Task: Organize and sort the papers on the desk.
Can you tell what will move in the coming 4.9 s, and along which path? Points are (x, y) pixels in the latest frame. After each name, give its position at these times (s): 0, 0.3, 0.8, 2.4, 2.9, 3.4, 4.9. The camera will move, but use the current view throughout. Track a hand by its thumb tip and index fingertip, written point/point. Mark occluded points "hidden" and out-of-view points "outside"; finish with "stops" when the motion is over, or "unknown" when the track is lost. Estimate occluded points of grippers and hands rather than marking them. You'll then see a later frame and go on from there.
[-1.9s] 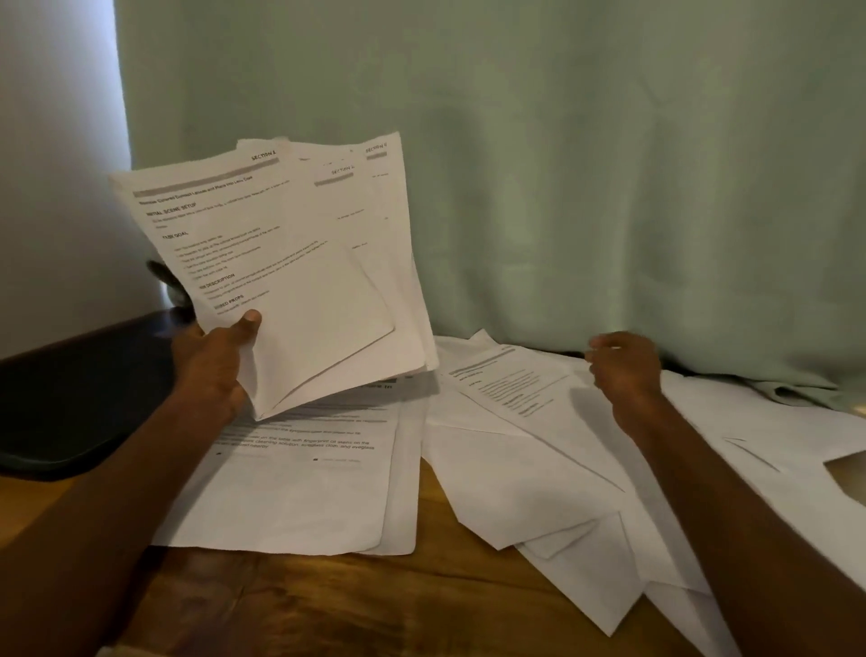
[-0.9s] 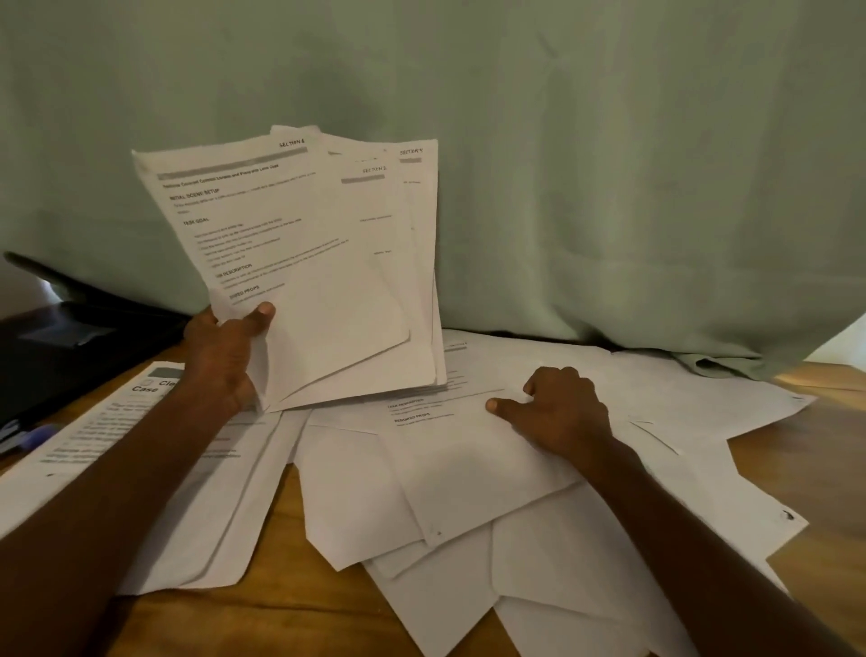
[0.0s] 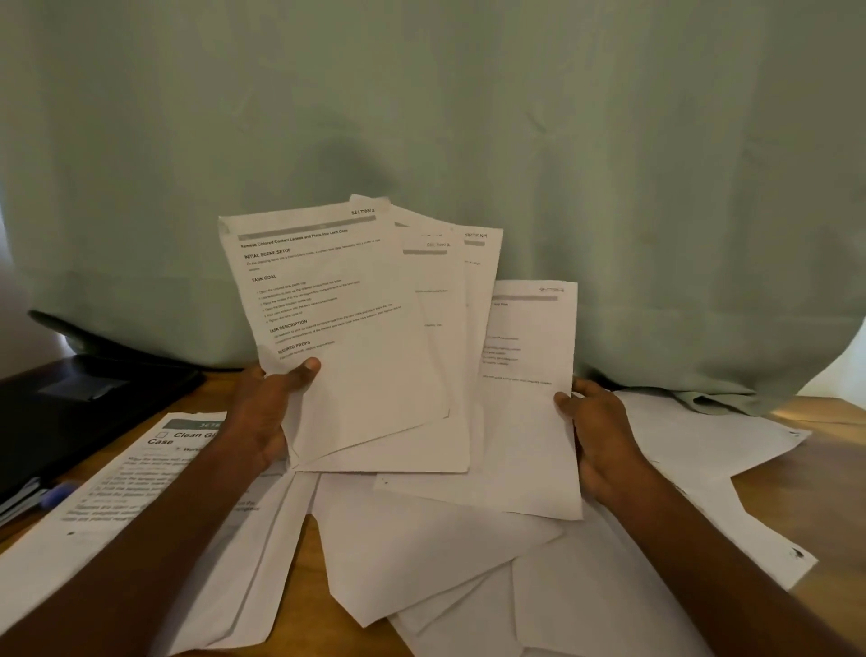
stack of printed papers: (368, 336) (398, 352) (401, 359) (338, 330) (405, 402) (416, 418) (421, 386)
printed sheet with thin gray header: (514, 406) (546, 392) (524, 412) (498, 503) hidden hidden hidden
left hand: (317, 365)/(307, 345) (329, 364)/(317, 345) (328, 360)/(311, 341) (330, 367)/(336, 354) (352, 388)/(345, 376) (365, 404)/(369, 373) (345, 386)/(343, 360)
right hand: (553, 401)/(548, 380) (552, 385)/(548, 364) (531, 370)/(524, 348) (504, 418)/(519, 422) (503, 432)/(504, 428) (493, 396)/(516, 351) (548, 364)/(538, 355)

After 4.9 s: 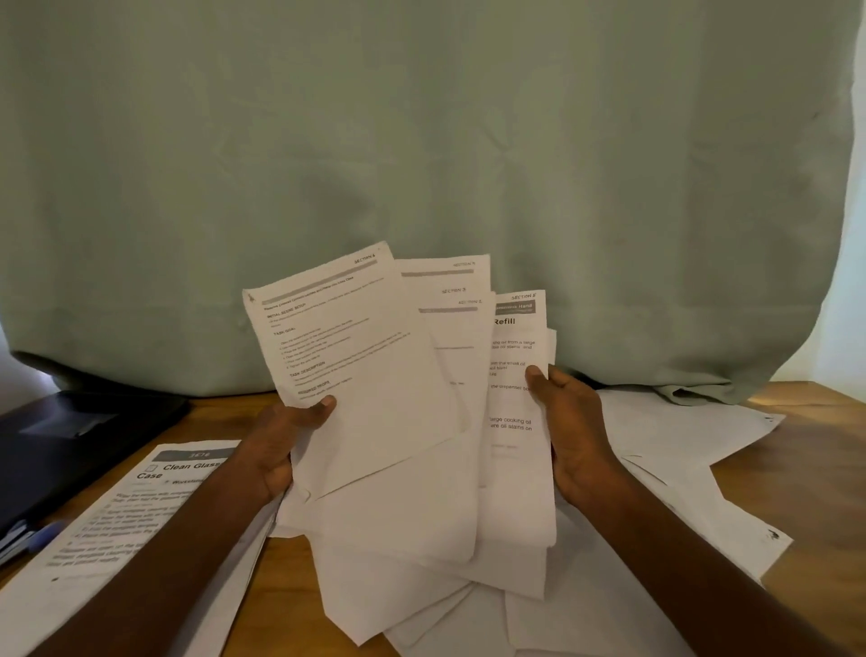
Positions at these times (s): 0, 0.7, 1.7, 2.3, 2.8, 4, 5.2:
stack of printed papers: (406, 400) (417, 413) (428, 441) (417, 339) (423, 348) (435, 327) (315, 355)
left hand: (332, 404)/(329, 379) (359, 407)/(358, 373) (363, 412)/(368, 378) (358, 365)/(343, 327) (368, 349)/(359, 327) (385, 376)/(372, 351) (305, 388)/(288, 376)
right hand: (527, 369)/(517, 362) (512, 369)/(496, 359) (510, 371)/(508, 373) (491, 370)/(493, 345) (490, 354)/(492, 329) (486, 362)/(496, 343) (427, 513)/(453, 442)

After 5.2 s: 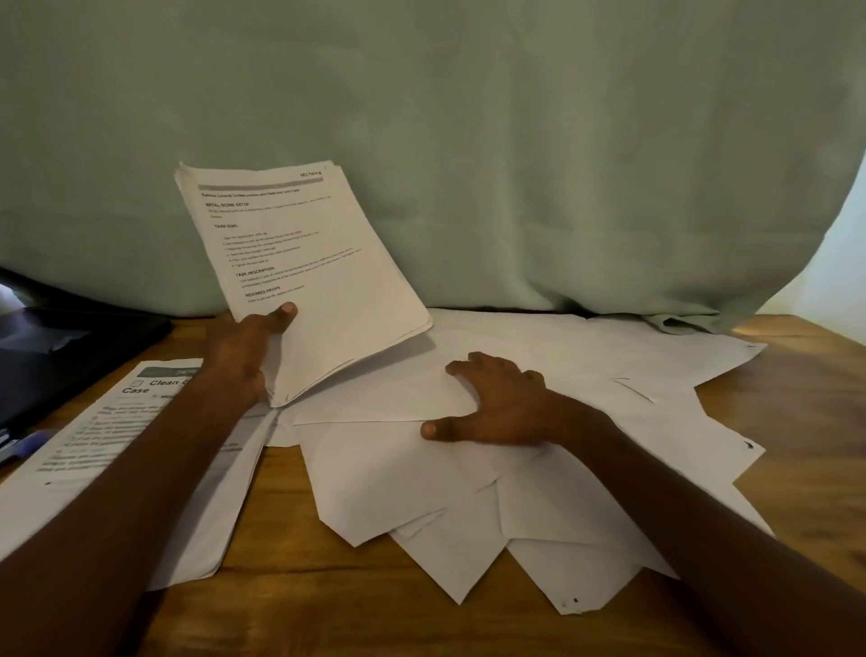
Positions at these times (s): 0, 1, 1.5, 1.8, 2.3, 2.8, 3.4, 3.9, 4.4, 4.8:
stack of printed papers: (304, 271) (329, 274) (294, 267) (266, 249) (250, 234) (265, 245) (265, 244) (292, 250) (155, 244) (119, 262)
Washing Vegetables sheet: (399, 467) (432, 444) (403, 428) (387, 406) (518, 235) (513, 252) (495, 262) (379, 357) stops
Clean Glasses printed sheets: (122, 467) (122, 467) (122, 467) (122, 467) (122, 467) (122, 467) (122, 467) (122, 467) (122, 467) (106, 497)
left hand: (295, 305)/(275, 292) (316, 306)/(297, 289) (290, 297)/(265, 283) (265, 285)/(236, 278) (259, 274)/(261, 265) (270, 282)/(265, 264) (271, 284)/(264, 265) (291, 290)/(285, 277) (157, 288)/(135, 296) (132, 300)/(110, 299)
right hand: (424, 425)/(448, 362) (447, 367)/(470, 367) (384, 450)/(399, 380) (390, 437)/(405, 380) (580, 237)/(546, 230) (595, 264)/(557, 254) (595, 269)/(562, 255) (513, 311)/(506, 309) (419, 373)/(406, 368) (202, 445)/(267, 417)

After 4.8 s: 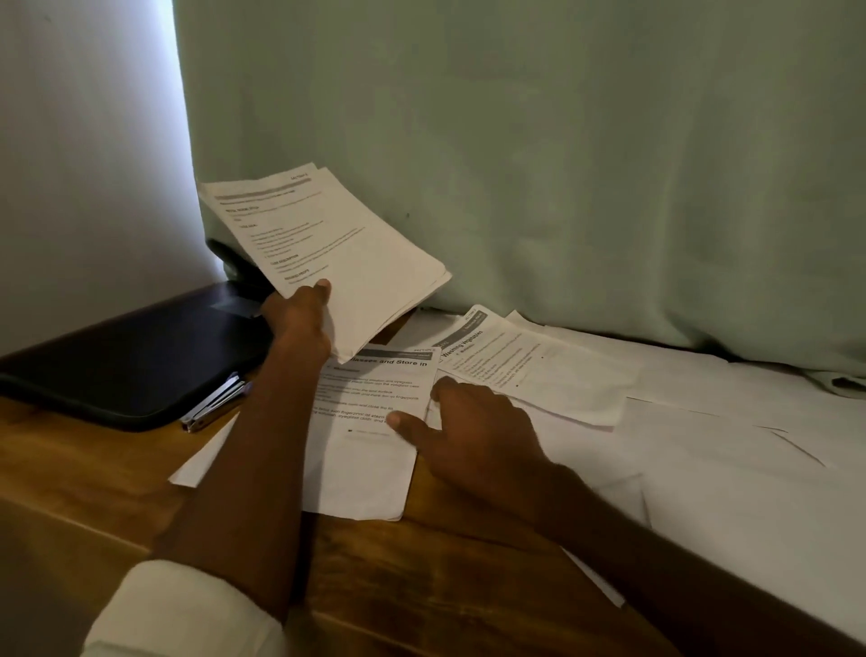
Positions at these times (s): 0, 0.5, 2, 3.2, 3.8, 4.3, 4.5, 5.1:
stack of printed papers: (325, 255) (338, 252) (427, 260) (641, 359) (637, 344) (644, 362) (643, 371) (549, 336)
Clean Glasses printed sheets: (355, 436) (398, 412) (487, 388) stops
left hand: (330, 286)/(311, 283) (342, 283)/(324, 275) (425, 292)/(414, 286) (588, 353)/(575, 328) (569, 340)/(560, 321) (592, 358)/(585, 322) (595, 374)/(594, 339) (519, 344)/(505, 319)
right hand: (388, 413)/(427, 401) (441, 385)/(476, 351) (629, 351)/(616, 337) (741, 345)/(723, 343) (763, 339)/(762, 322) (762, 340)/(744, 327) (757, 334)/(722, 328) (746, 398)/(757, 405)

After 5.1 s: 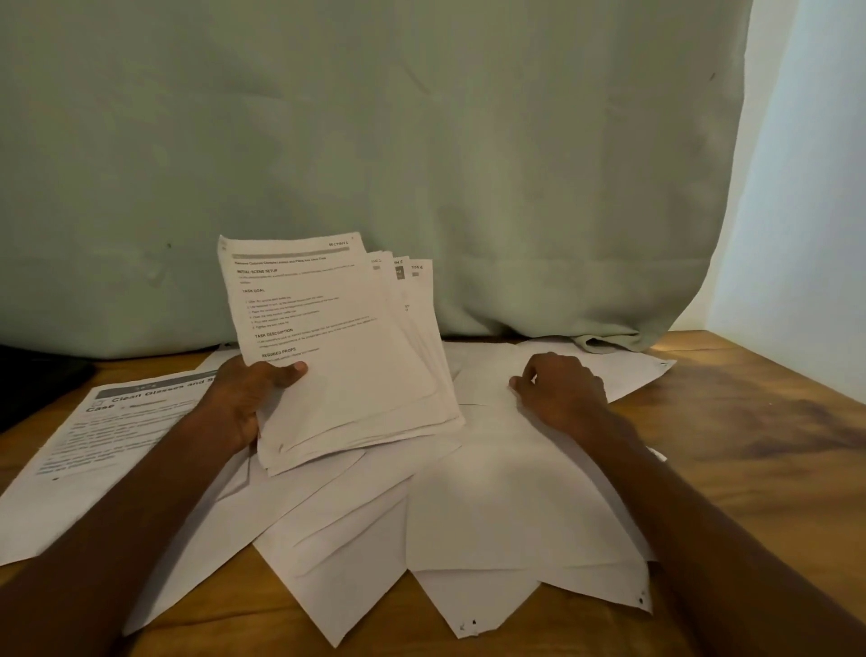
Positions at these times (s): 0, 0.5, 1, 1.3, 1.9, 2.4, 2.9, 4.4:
stack of printed papers: (341, 352) (327, 333) (293, 320) (257, 317) (235, 289) (187, 286) (192, 286) (235, 292)
Washing Vegetables sheet: hidden hidden (384, 415) (375, 418) (483, 289) (343, 392) (347, 405) hidden
left hand: (305, 368)/(294, 343) (296, 358)/(281, 336) (260, 345)/(242, 325) (235, 344)/(216, 326) (230, 335)/(231, 321) (185, 329)/(185, 320) (185, 332)/(185, 326) (236, 335)/(236, 319)
right hand: (515, 375)/(528, 378) (457, 399)/(482, 395) (411, 420)/(415, 380) (408, 423)/(402, 409) (555, 319)/(558, 308) (387, 443)/(386, 419) (408, 410)/(412, 394) (526, 305)/(521, 304)

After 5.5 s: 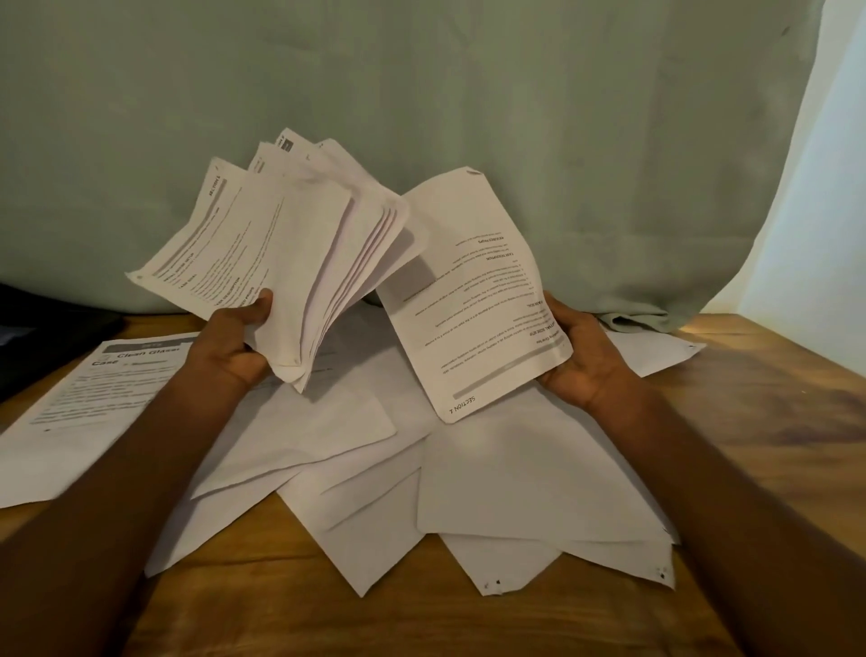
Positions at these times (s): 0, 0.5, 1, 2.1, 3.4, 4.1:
stack of printed papers: (284, 255) (302, 234) (283, 243) (359, 272) (265, 265) (197, 263)
printed sheet with Section heading: (471, 298) (398, 470) (363, 477) (69, 432) stops
blank white sheet: hidden hidden hidden hidden (302, 426) (384, 316)
left hand: (272, 298)/(274, 282) (285, 284)/(290, 260) (272, 283)/(271, 266) (343, 312)/(341, 294) (243, 308)/(239, 295) (206, 304)/(191, 290)
right hand: (534, 294)/(507, 294) (454, 346)/(448, 344) (395, 427)/(384, 389) (471, 487)/(486, 435) (359, 335)/(375, 354) (310, 413)/(324, 410)

